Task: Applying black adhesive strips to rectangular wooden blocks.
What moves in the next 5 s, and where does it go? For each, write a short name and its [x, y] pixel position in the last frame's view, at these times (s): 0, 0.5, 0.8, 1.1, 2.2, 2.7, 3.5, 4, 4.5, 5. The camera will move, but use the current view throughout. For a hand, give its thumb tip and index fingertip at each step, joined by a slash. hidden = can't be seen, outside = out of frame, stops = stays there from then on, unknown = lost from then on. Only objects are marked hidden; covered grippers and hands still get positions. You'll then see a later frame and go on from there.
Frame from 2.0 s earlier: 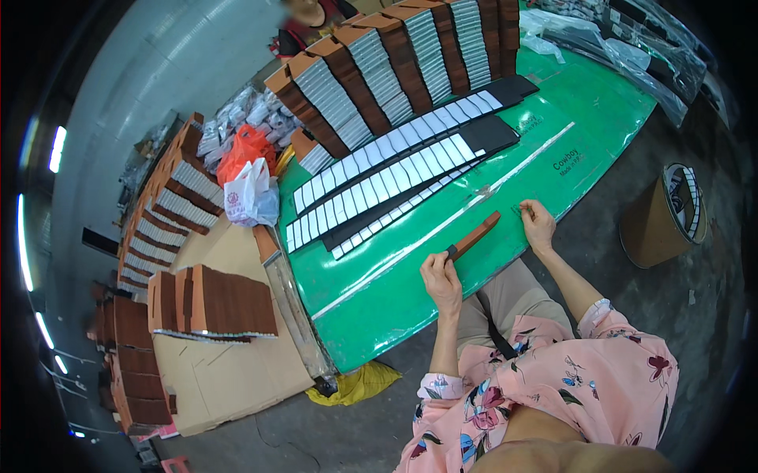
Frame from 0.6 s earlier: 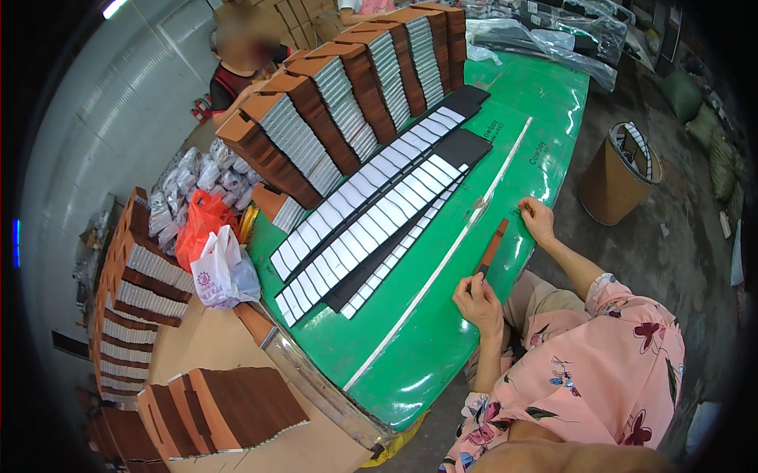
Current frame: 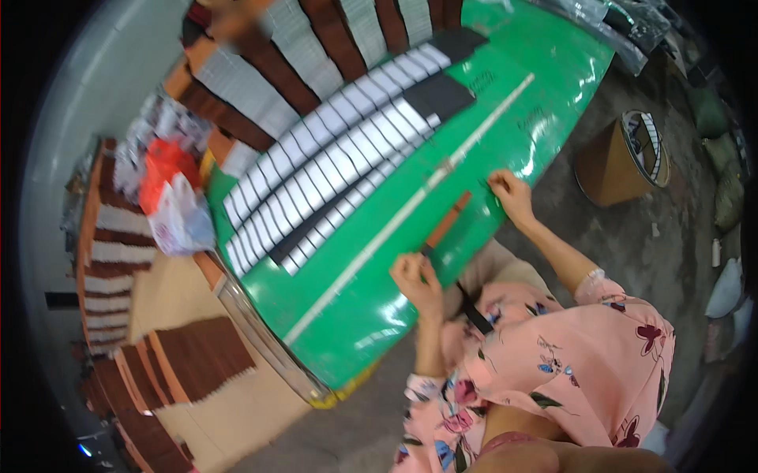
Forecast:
brown wooden block: [445, 223] [443, 225] [441, 228] [434, 234] [445, 241] [446, 243] [446, 239] [443, 243] stops
long black sheet of white-backed adhesive strips: [340, 114] [340, 114] [340, 114] [340, 114] [340, 114] [340, 114] [362, 91] [365, 90] stops
left hand: [427, 260]/[420, 255] [420, 257]/[408, 255] [414, 256]/[410, 249] [405, 263]/[408, 249] [423, 271]/[420, 258] stops
right hand: [496, 185]/[494, 179] [475, 198]/[467, 187] [470, 208]/[463, 197] [467, 211]/[459, 200] [477, 57]/[464, 44] [446, 66]/[452, 57] [453, 65]/[448, 59] [452, 73]/[437, 62] [450, 71]/[437, 65] [450, 72]/[436, 69]

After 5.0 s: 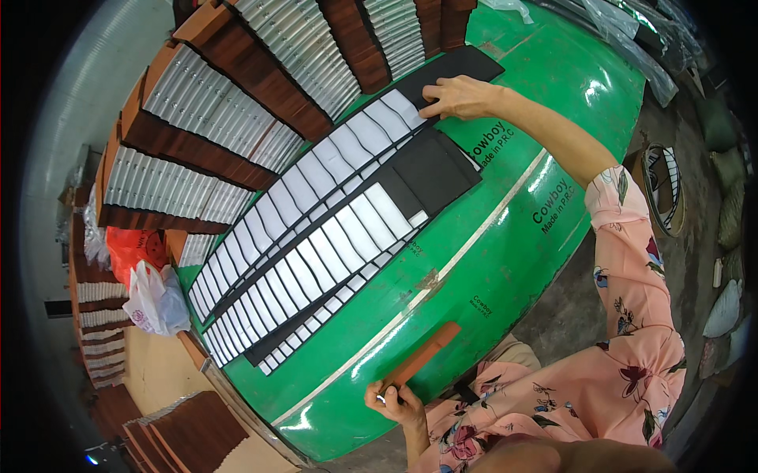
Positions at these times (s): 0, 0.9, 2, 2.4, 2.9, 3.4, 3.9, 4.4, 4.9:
brown wooden block: [419, 358] [421, 354] [427, 346] [422, 343] [405, 351] [400, 368] stops
long black sheet of white-backed adhesive strips: [326, 162] [313, 177] [261, 253] stops
small black adhesive strip: hidden hidden [449, 93] [464, 140] [469, 316] [439, 350] [436, 356] [434, 356] [439, 344]
left hand: [395, 386]/[391, 386] [400, 380]/[392, 382] [409, 369]/[403, 367] [405, 364]/[400, 362] [376, 372]/[373, 366] [421, 374]/[417, 369] [426, 365]/[425, 357] stops
right hand: [443, 118]/[424, 116] [447, 117]/[429, 110] [440, 94]/[439, 86] [470, 134]/[453, 116] [470, 322]/[459, 300] [441, 359]/[438, 344] stops

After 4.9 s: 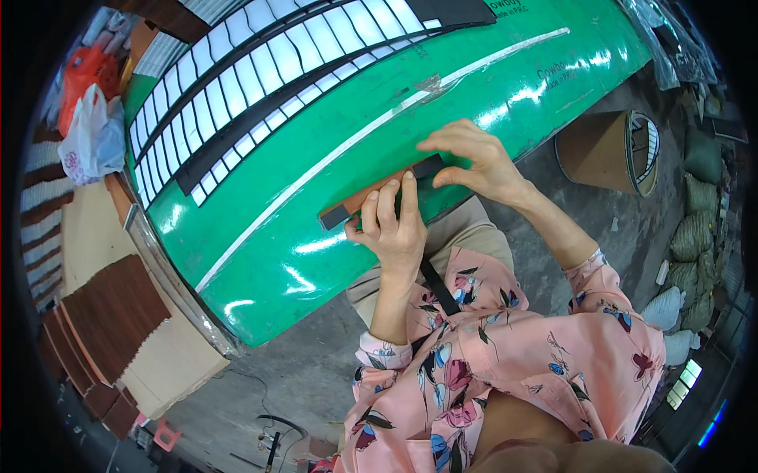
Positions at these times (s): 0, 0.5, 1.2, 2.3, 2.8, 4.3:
brown wooden block: [379, 190] [372, 190] [372, 189] [370, 186] [366, 179] [345, 102]
left hand: [402, 197]/[409, 180] [398, 194]/[406, 175] [399, 197]/[406, 175] [396, 195]/[404, 174] [391, 192]/[407, 167] [91, 364]/[84, 372]
right hand: [436, 178]/[427, 154] [432, 176]/[423, 154] [434, 173]/[425, 153] [442, 169]/[431, 135] [433, 166]/[425, 146] [427, 109]/[417, 100]

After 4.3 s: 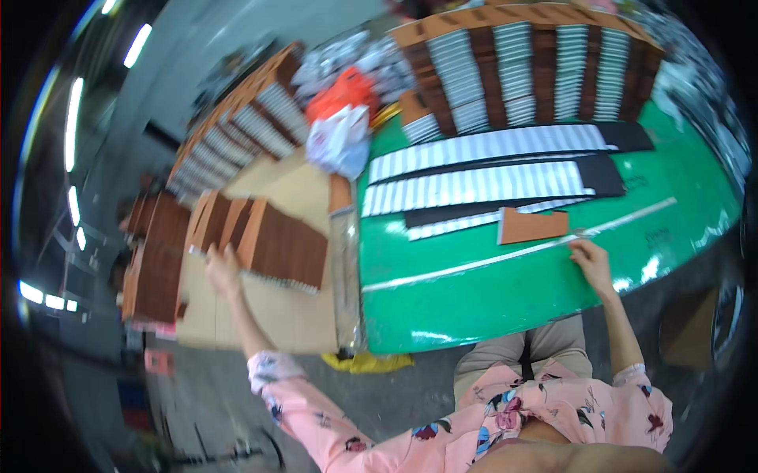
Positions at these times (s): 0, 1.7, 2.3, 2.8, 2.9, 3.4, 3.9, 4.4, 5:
brown wooden block: [211, 221] [538, 275] [538, 276] [534, 282] [537, 283] [541, 278] [543, 274] [550, 274] [552, 277]
small black adhesive strip: hidden hidden hidden hidden hidden hidden [590, 179] [583, 221] [529, 282]
left hand: [232, 244]/[217, 240] [541, 328]/[539, 314] [513, 291]/[508, 278] [510, 294]/[505, 280] [511, 295]/[508, 281] [512, 292]/[508, 279] [515, 289]/[510, 275] [517, 291]/[515, 277] [527, 289]/[519, 278]
right hand: [578, 252]/[574, 244] [543, 288]/[529, 279] [593, 202]/[593, 195] [590, 195]/[590, 195] [592, 198]/[592, 197] [588, 193]/[589, 192] [594, 183]/[591, 181] [587, 220]/[577, 219] [538, 287]/[536, 275]

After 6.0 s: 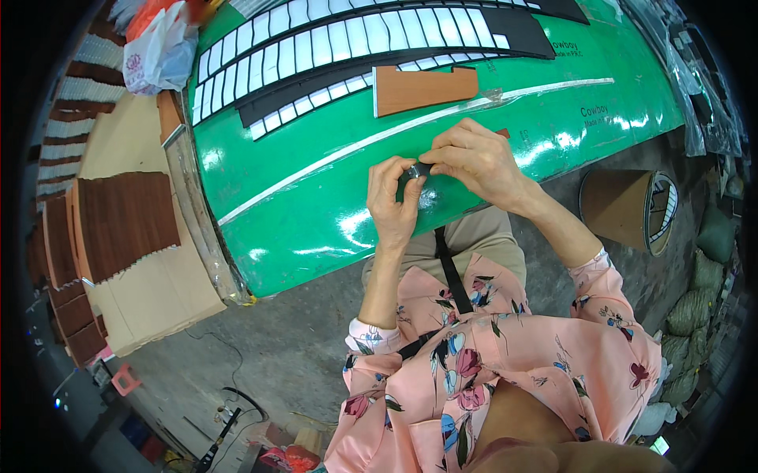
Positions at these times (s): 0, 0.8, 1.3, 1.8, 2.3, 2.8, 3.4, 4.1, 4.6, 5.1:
brown wooden block: [455, 154] [464, 151] [455, 155] [454, 159] [455, 155] [434, 160] [412, 169] [411, 173] hidden hidden
small black adhesive strip: [420, 169] [427, 165] [406, 178] [396, 191] [398, 185] [381, 180] [362, 174] [367, 179] hidden hidden
small black adhesive strip: hidden hidden hidden hidden [530, 1] [539, 42] [472, 159] [458, 165] stops
left hand: [423, 175]/[410, 164] [412, 178]/[423, 165] [407, 184]/[419, 167] [397, 196]/[412, 176] [394, 193]/[410, 172] [378, 176]/[387, 165] [434, 186]/[436, 165] [434, 185]/[443, 168] unknown
right hand: [436, 172]/[429, 158] [437, 171]/[435, 157] [532, 28]/[528, 27] [529, 14]/[527, 4] [528, 6]/[527, 2] [544, 43]/[530, 37] [476, 165]/[470, 150] [468, 176]/[465, 158] [467, 175]/[463, 157] unknown

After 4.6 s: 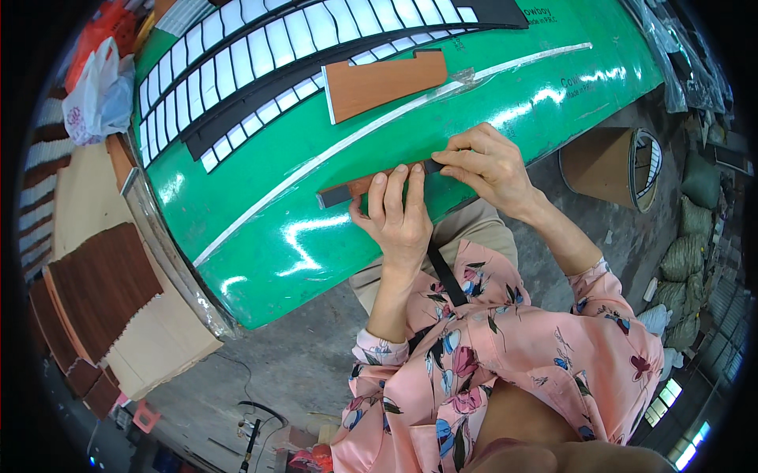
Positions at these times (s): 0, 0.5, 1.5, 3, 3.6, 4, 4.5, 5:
brown wooden block: hidden hidden [381, 173] [377, 91] stops
brown wooden block: hidden hidden hidden [60, 298] [421, 146] [403, 145] [409, 148] [412, 144]
small black adhesive strip: hidden hidden hidden hidden hidden hidden [452, 4] [464, 58]

